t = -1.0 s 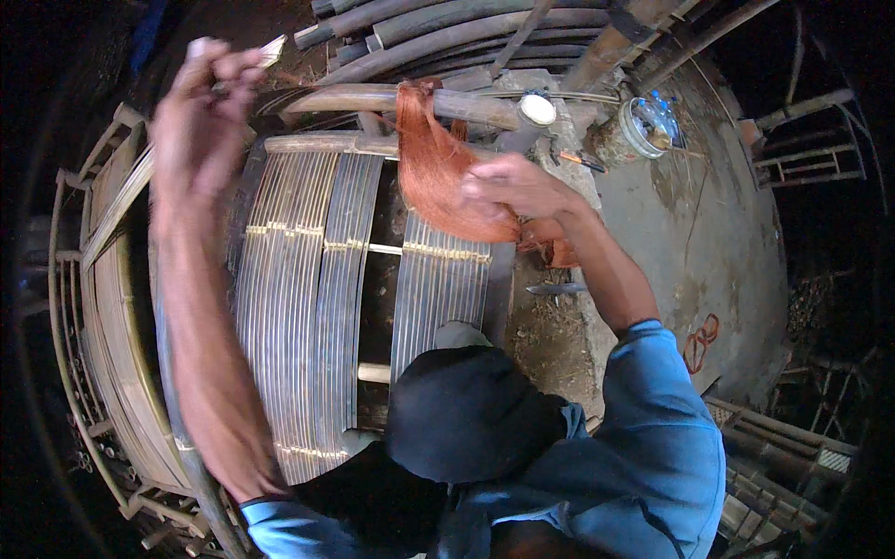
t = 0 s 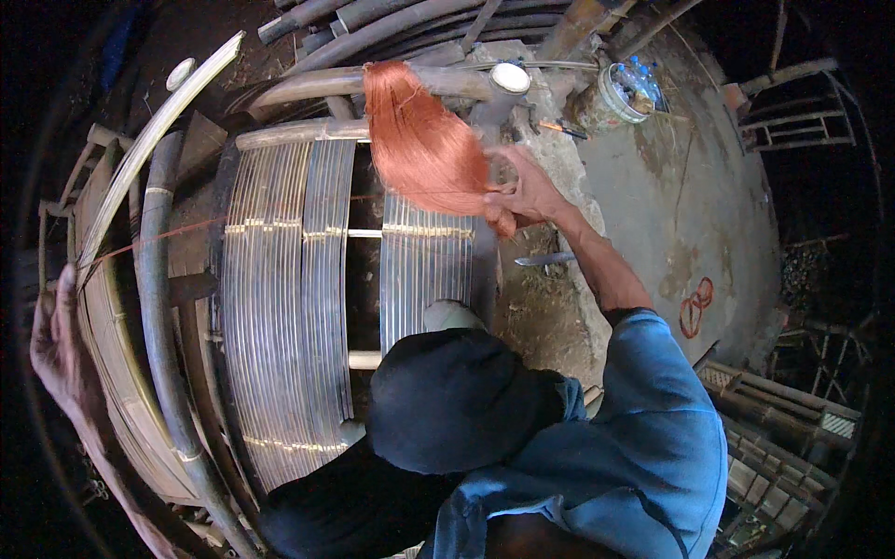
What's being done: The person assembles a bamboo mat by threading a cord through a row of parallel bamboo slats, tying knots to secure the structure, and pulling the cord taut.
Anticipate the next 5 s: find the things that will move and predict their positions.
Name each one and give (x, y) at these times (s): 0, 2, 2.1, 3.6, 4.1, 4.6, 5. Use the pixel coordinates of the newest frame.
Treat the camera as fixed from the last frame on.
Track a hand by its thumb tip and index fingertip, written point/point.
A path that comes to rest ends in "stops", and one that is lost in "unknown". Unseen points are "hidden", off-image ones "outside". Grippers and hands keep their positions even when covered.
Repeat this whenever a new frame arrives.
thin orange cord strand: (168, 233) hidden (207, 247) hidden hidden hidden hidden
left hand: (65, 275)/(67, 266) (99, 399)/(102, 365) (169, 284)/(188, 250) (248, 456)/(242, 450) (204, 424)/(210, 417) (244, 397)/(228, 386) (251, 395)/(236, 384)
right hand: (487, 199)/(494, 154) (251, 190)/(250, 181) (218, 268)/(211, 247) (464, 109)/(469, 100) (505, 150)/(502, 138) (482, 140)/(487, 134) (506, 131)/(504, 135)

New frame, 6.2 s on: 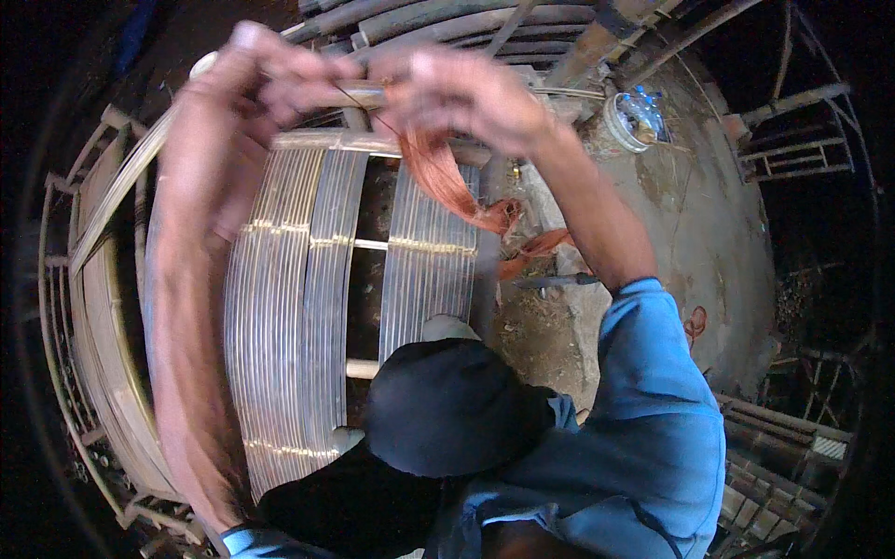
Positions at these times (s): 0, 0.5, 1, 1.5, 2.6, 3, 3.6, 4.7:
orange cord bundle: (441, 175) (441, 175) (441, 162) (434, 175) (452, 154) stops
thin orange cord strand: (357, 101) (458, 137) (261, 262) (194, 366) (159, 343) (278, 412) hidden (260, 356)
left hand: (256, 37)/(300, 55) (486, 168)/(492, 186) (47, 266)/(61, 242) (96, 463)/(88, 440) (123, 355)/(142, 353) outside (147, 452)/(151, 445) (244, 359)/(255, 371)
right hand: (420, 70)/(386, 89) (431, 28)/(401, 58) (485, 261)/(482, 252) (409, 148)/(397, 114) (179, 376)/(166, 334) (472, 135)/(485, 144) (654, 321)/(660, 308) (532, 310)/(533, 313)

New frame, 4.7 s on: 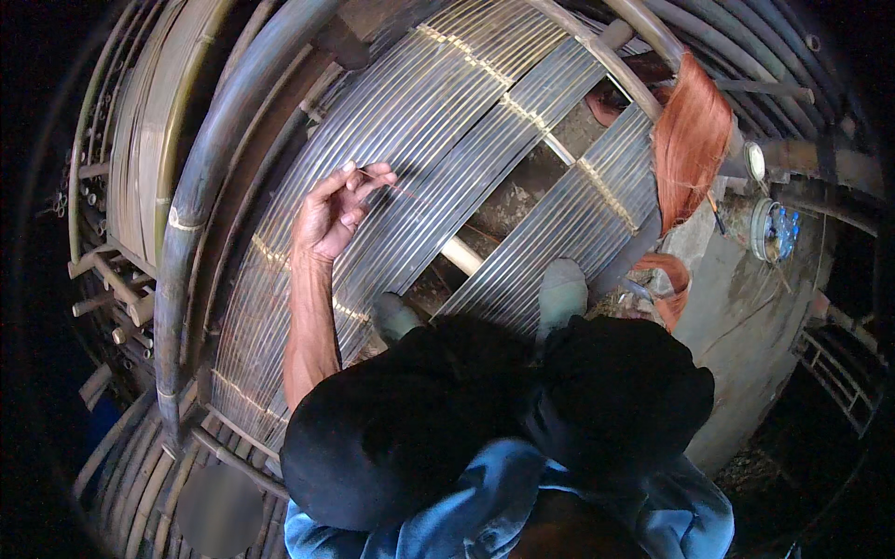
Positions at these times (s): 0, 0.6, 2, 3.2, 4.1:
thin orange cord strand: (366, 173) (463, 239) (501, 232) (495, 246) (488, 244)
left hand: (342, 165)/(347, 186) (463, 225)/(475, 224) (492, 244)/(489, 235) (492, 242)/(494, 244) (485, 251)/(485, 248)
right hand: (623, 311)/(620, 313) (631, 295)/(640, 284) (503, 237)/(501, 240) (496, 263)/(494, 258) (524, 222)/(530, 209)

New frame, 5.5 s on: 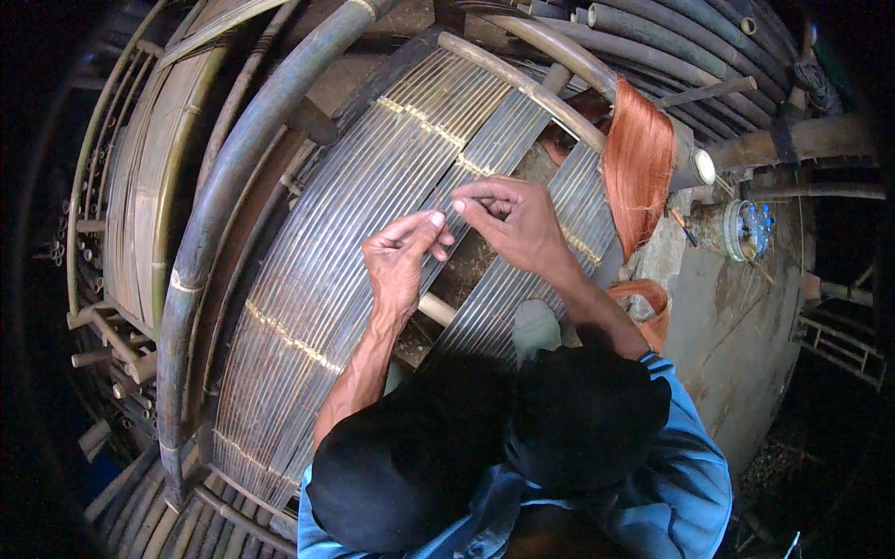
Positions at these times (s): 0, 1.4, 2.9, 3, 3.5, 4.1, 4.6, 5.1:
thin orange cord strand: (447, 210) (437, 166) hidden hidden hidden (507, 18) (489, 80) (483, 102)
left hand: (437, 220)/(441, 215) (423, 179)/(428, 177) unknown
right hand: (463, 206)/(456, 198) (547, 150)/(534, 124) unknown

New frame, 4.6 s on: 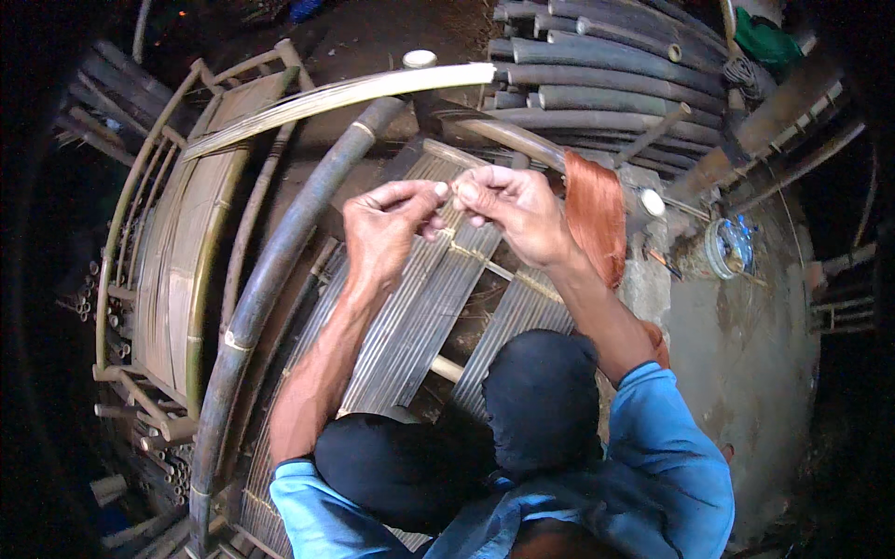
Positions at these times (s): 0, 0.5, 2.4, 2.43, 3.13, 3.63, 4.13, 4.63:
thin orange cord strand: (452, 190) (453, 202) (429, 92) (417, 82) (303, 102) (404, 114) (411, 116) (417, 136)
left hand: (441, 191)/(440, 190) (444, 203)/(444, 192) (393, 108)/(378, 96) (387, 97)/(365, 89) (261, 33)/(248, 39) (387, 110)/(399, 102) (409, 140)/(418, 119) (411, 143)/(410, 123)
right hand: (466, 193)/(452, 196) (458, 210)/(459, 207) (441, 84)/(443, 75) (437, 71)/(438, 63) (328, 116)/(360, 106) (416, 107)/(432, 92) (425, 131)/(465, 111) (438, 150)/(452, 129)

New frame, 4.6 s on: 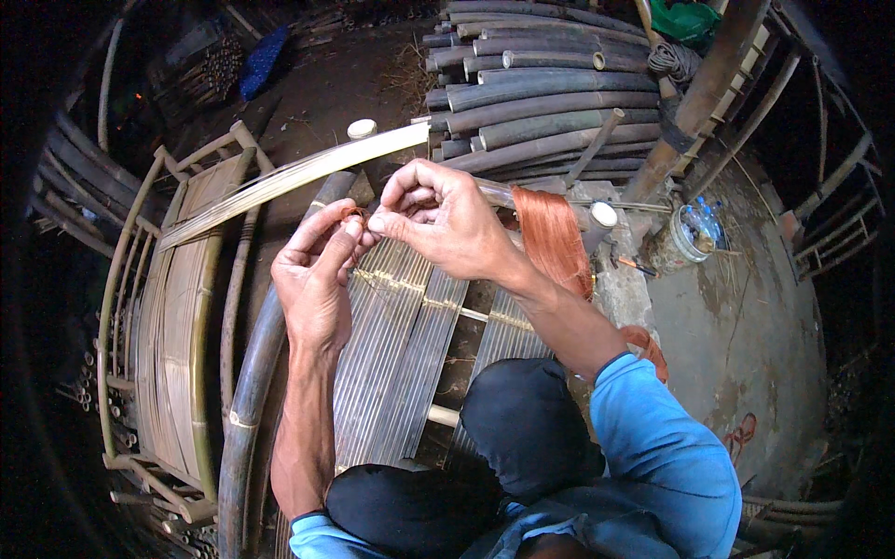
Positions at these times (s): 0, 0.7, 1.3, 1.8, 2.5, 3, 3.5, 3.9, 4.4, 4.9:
thin orange cord strand: (358, 217) (372, 218) (364, 223) (343, 216) (299, 322) (469, 350) hidden hidden hidden hidden
thin dark bamboo slat: (436, 386) (436, 386) (436, 386) (436, 386) (436, 386) (436, 386) (431, 390) (441, 399) (460, 406) (461, 401)
left hand: (353, 225)/(351, 206) (374, 234)/(354, 208) (356, 228)/(336, 204) (362, 240)/(365, 231) (125, 302)/(186, 386) (327, 392)/(325, 373) (425, 428)/(413, 417) (438, 437)/(429, 425) (449, 437)/(448, 443) (444, 450)/(437, 449)
right hand: (378, 225)/(386, 204) (387, 224)/(384, 211) (376, 228)/(377, 218) (351, 205)/(352, 199) (326, 323)/(330, 315) (767, 208)/(760, 194) (657, 285)/(660, 269) (469, 283)/(466, 265) (492, 290)/(496, 280) (488, 302)/(492, 284)

